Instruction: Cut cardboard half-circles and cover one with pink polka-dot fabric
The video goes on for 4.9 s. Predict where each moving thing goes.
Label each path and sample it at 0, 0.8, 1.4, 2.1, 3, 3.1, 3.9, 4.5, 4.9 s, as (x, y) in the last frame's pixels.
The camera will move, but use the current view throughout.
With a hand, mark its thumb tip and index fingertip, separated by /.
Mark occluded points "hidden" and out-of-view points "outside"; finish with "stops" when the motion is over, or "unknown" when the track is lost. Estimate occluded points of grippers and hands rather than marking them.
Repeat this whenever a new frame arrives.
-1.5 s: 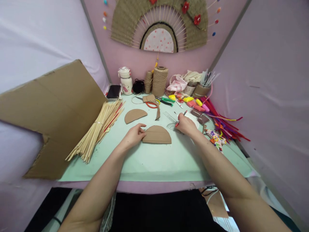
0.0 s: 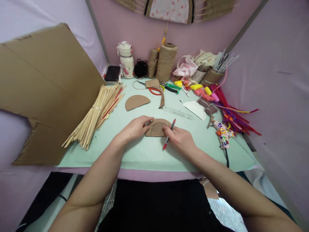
red and white pen: (169, 135) (177, 129) stops
left hand: (149, 126)/(155, 118) (155, 136)/(159, 125) (156, 134)/(159, 126) (155, 138)/(159, 124) (155, 134)/(159, 126) (155, 133)/(159, 125) (156, 138)/(159, 123) stops
right hand: (170, 133)/(165, 130) (171, 134)/(173, 132) (172, 133)/(172, 131) (174, 133)/(172, 131) (174, 132)/(171, 129) stops

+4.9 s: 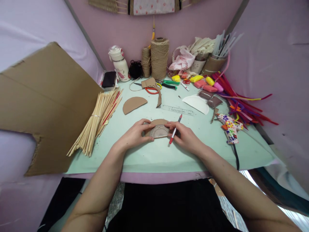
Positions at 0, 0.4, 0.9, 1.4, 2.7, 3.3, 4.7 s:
left hand: (154, 139)/(157, 126) (154, 139)/(157, 126) (154, 139)/(157, 127) (154, 140)/(157, 126) (154, 139)/(156, 129) (154, 139)/(157, 129) (169, 146)/(167, 131)

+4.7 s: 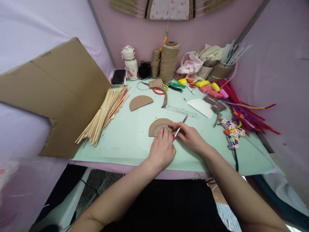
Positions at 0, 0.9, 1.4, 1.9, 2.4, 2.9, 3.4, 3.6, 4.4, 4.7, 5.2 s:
red and white pen: (180, 128) (194, 120) (156, 119) (151, 123) (150, 123) (148, 125) (146, 125) (147, 124) (154, 117) (158, 116) (166, 116)
right hand: (177, 131)/(173, 128) (185, 117)/(180, 121) (150, 122)/(154, 124) (146, 127)/(151, 129) (146, 128)/(150, 130) (145, 129)/(148, 130) (143, 130)/(147, 130) (144, 129)/(147, 129) (150, 120)/(153, 121) (153, 118)/(156, 120) (160, 117)/(162, 119)

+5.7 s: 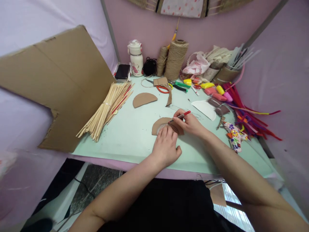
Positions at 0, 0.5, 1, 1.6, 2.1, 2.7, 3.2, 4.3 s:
clear plastic protractor: (166, 130) (166, 129) (168, 129) (167, 129) (174, 142) (174, 144) (174, 142) (181, 102)
red and white pen: (180, 117) (186, 126) (188, 138) (207, 136) (191, 134) (192, 148) (191, 146) (193, 101)
left hand: (178, 145)/(175, 133) (178, 145)/(175, 133) (178, 144)/(176, 134) (178, 145)/(175, 133) (186, 162)/(183, 144) (176, 157)/(183, 151) (176, 157)/(183, 151) (165, 130)/(162, 114)
right hand: (173, 118)/(175, 119) (180, 125)/(180, 127) (183, 135)/(183, 139) (197, 133)/(192, 131) (187, 134)/(183, 128) (184, 150)/(184, 143) (183, 149)/(186, 143) (190, 104)/(189, 99)

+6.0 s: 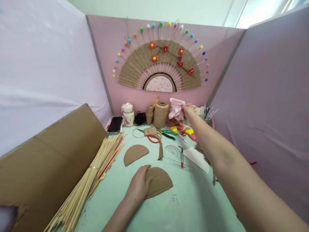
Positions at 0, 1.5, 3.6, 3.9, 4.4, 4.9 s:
brown cardboard half-circle: (157, 182) (152, 190) (152, 190) hidden hidden hidden
pink polka-dot fabric: (176, 110) (171, 119) (163, 109) (164, 229) (157, 197) (156, 182)
left hand: (149, 177)/(151, 166) (143, 118)/(143, 116) unknown
right hand: (181, 99)/(183, 99) (209, 91)/(204, 104) (269, 108)/(265, 102) outside outside/(197, 224) (186, 192)/(184, 179)

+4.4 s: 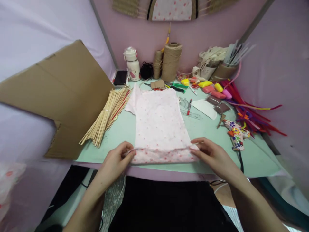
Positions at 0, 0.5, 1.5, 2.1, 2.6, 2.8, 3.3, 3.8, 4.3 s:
brown cardboard half-circle: hidden hidden hidden (154, 121) (201, 118) (168, 131) (165, 138) stops
pink polka-dot fabric: (158, 126) (158, 120) (154, 110) (137, 105) (157, 119) (156, 116) stops
left hand: (134, 152)/(133, 153) (135, 130)/(136, 127) (156, 107)/(160, 112) (119, 90)/(129, 87) (181, 151)/(179, 136) (153, 149)/(153, 136) (149, 154)/(148, 138) (159, 147)/(159, 135) (154, 142)/(154, 132)
right hand: (191, 150)/(191, 145) (186, 127)/(186, 118) (189, 117)/(189, 113) (157, 122)/(164, 116) (213, 124)/(217, 122) (179, 132)/(180, 129) (175, 136)/(175, 131) (171, 144)/(168, 133) (171, 144)/(169, 132)

